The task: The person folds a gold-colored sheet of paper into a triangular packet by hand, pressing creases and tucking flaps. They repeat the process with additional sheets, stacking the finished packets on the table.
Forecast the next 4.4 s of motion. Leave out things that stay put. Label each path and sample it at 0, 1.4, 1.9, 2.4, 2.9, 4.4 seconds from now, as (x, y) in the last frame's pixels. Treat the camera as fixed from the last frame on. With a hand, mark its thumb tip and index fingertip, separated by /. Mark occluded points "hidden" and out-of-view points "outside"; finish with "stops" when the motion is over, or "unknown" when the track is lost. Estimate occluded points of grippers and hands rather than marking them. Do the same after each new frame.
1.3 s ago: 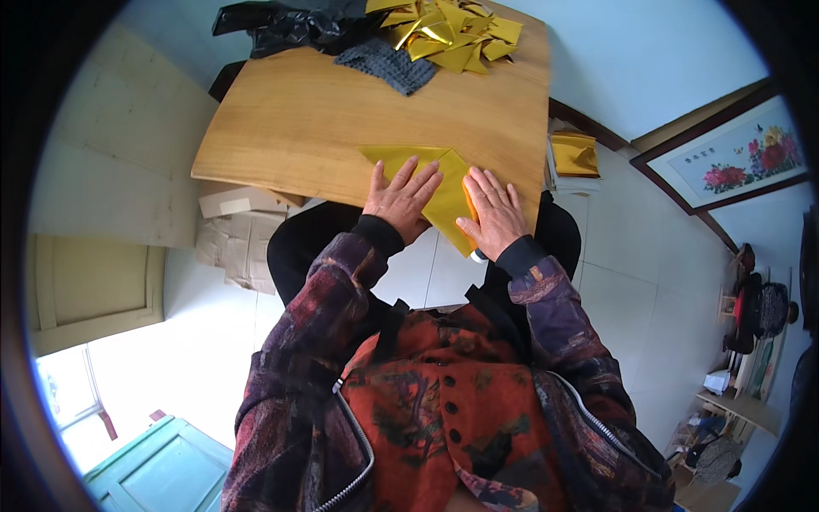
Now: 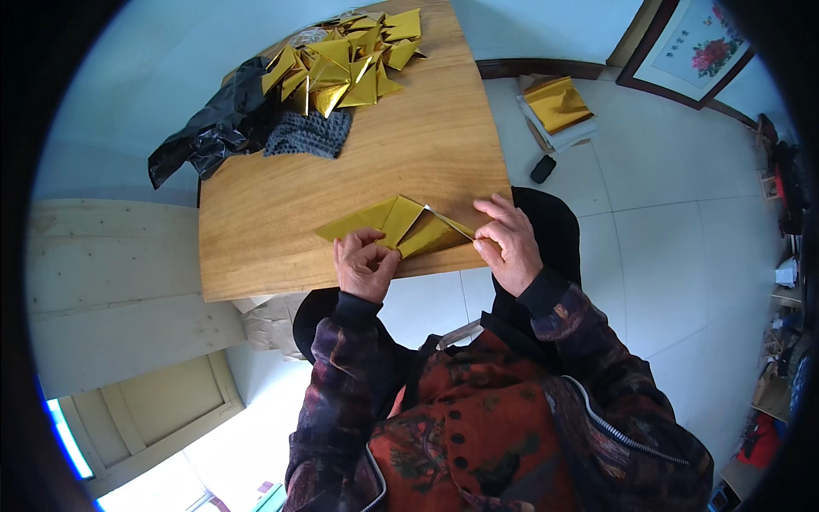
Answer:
left hand: (396, 256)/(390, 260) (397, 256)/(386, 224) (400, 262)/(385, 218) (389, 250)/(387, 223) (418, 283)/(423, 242) (401, 261)/(396, 259)
right hand: (477, 244)/(482, 242) (446, 257)/(433, 226) (450, 265)/(439, 222) (441, 264)/(434, 221) (439, 265)/(433, 222) (441, 254)/(446, 236)

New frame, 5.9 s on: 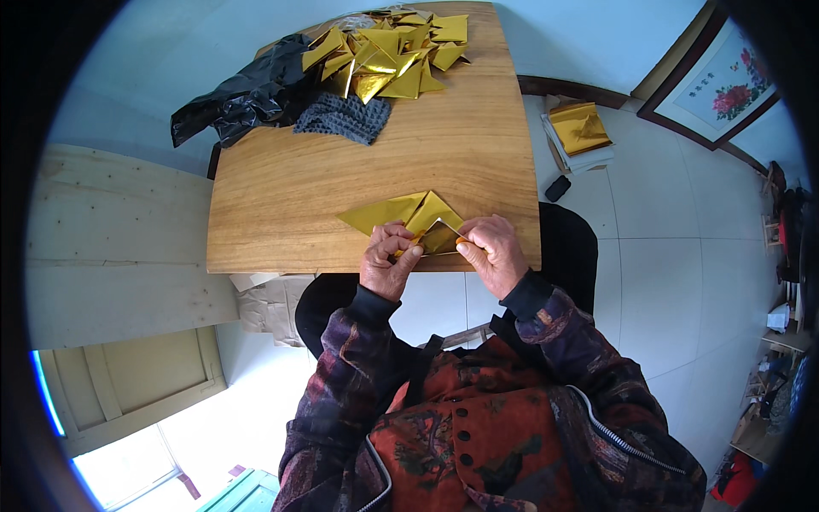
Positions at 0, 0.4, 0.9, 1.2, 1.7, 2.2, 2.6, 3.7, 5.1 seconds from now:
right hand: (457, 245)/(467, 245) (457, 244)/(465, 244) (456, 246)/(461, 245) (454, 247)/(460, 243) (451, 255)/(459, 245) (490, 262)/(497, 259) (492, 264)/(498, 262) (489, 261)/(502, 258) (438, 323)/(434, 273)

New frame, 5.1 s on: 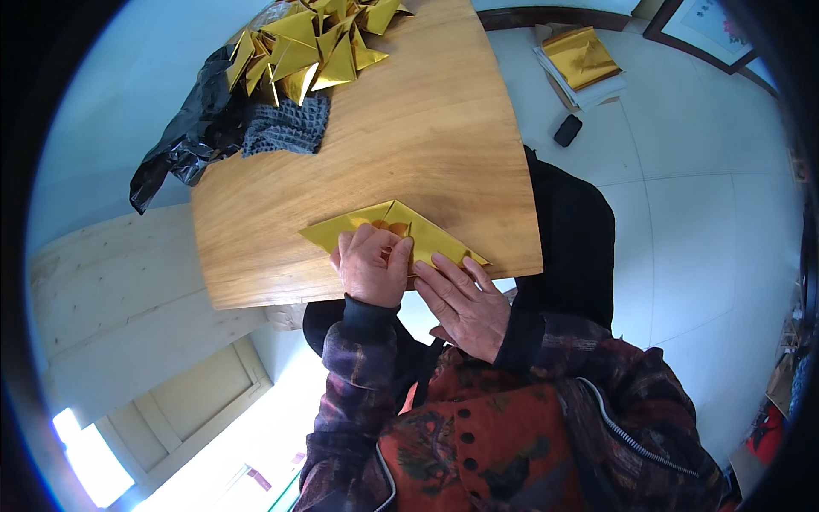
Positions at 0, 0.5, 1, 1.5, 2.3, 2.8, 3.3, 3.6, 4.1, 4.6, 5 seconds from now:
gold foil paper sheet: (404, 228) (405, 228) (405, 228) (405, 228) (408, 222) (409, 219) (413, 218) (407, 213) (409, 214) (407, 215) (389, 233)
left hand: (407, 243)/(400, 249) (407, 243)/(400, 248) (407, 242)/(400, 248) (407, 242)/(400, 247) (410, 234)/(403, 241) (410, 229)/(402, 233) (412, 225)/(405, 229) (414, 224)/(406, 229) (414, 228)/(406, 234) (414, 229)/(404, 232) (355, 243)/(354, 241)
right hand: (436, 331)/(420, 283) (440, 331)/(423, 279) (440, 324)/(426, 270) (433, 320)/(425, 263) (442, 298)/(419, 259) (444, 289)/(415, 253) (453, 297)/(424, 253) (432, 306)/(420, 243) (439, 300)/(422, 242) (442, 295)/(412, 256) (447, 291)/(408, 259)

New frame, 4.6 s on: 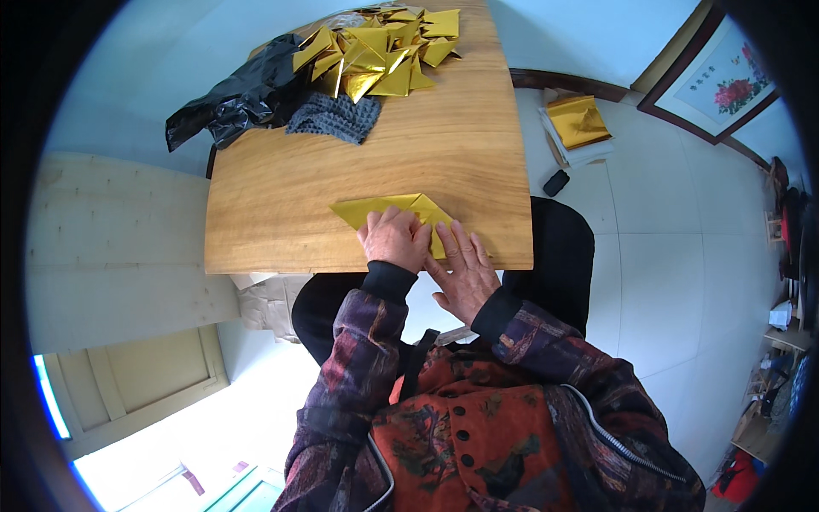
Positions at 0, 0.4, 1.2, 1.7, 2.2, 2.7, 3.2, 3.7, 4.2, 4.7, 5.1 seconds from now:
gold foil paper sheet: (421, 216) (404, 226) (403, 224) (405, 224) stops
left hand: (424, 229)/(415, 230) (373, 230)/(375, 225) (395, 278)/(405, 254) (392, 283)/(398, 258) (402, 268)/(396, 252) (396, 257)/(400, 232) (396, 252)/(395, 223) (389, 254)/(393, 222) (375, 212)/(377, 192) (380, 212)/(374, 199) (377, 219)/(379, 208)

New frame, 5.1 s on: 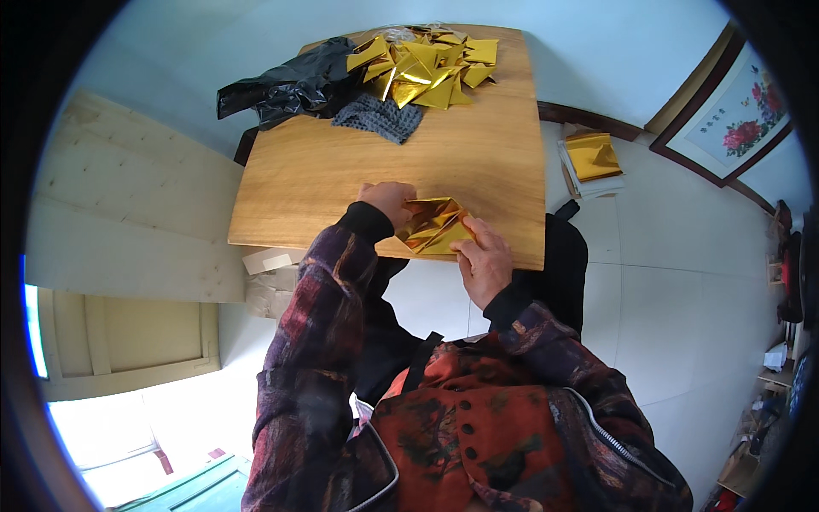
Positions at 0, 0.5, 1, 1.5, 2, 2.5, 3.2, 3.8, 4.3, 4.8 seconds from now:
gold foil paper sheet: (434, 225) (436, 223) (455, 242) stops
left hand: (406, 215)/(408, 206) (406, 213)/(408, 206) (432, 272)/(435, 265) (418, 246)/(421, 236) (418, 247)/(428, 229) (421, 247)/(430, 226) (423, 250)/(432, 231) (420, 248)/(425, 228) (421, 249)/(428, 231) (439, 272)/(432, 236)
right hand: (462, 256)/(456, 248) (470, 236)/(479, 207) (490, 242)/(486, 238) (491, 265)/(477, 228) (487, 276)/(473, 234) (487, 284)/(471, 236) (487, 285)/(470, 235) unknown

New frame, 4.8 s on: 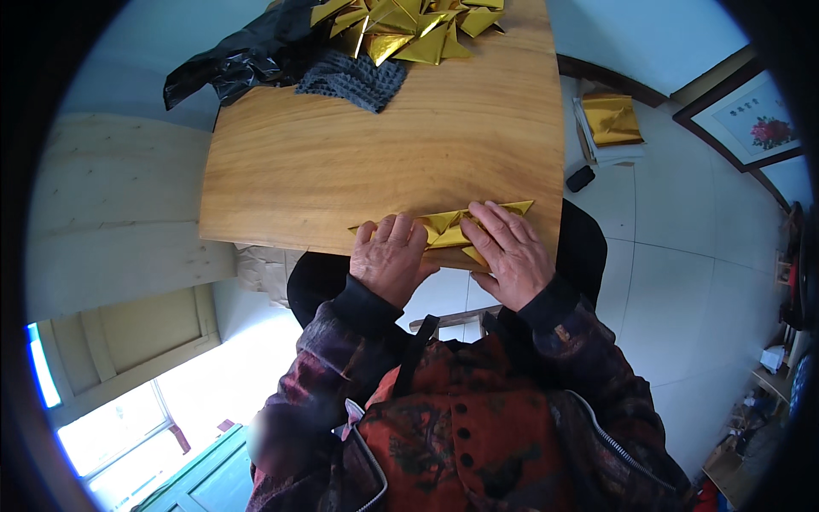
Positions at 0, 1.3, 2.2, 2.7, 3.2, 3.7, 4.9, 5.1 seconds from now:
left hand: (429, 269)/(419, 228) (449, 274)/(415, 214) (445, 268)/(447, 217) (444, 265)/(447, 218) (440, 266)/(447, 220) (438, 260)/(444, 215) (448, 275)/(429, 219) (423, 274)/(397, 218)
right hand: (481, 273)/(467, 223) (480, 262)/(465, 213) (482, 241)/(478, 208) (463, 230)/(485, 183) (485, 230)/(482, 184) (496, 229)/(476, 188) (467, 280)/(448, 223) (468, 280)/(448, 224)

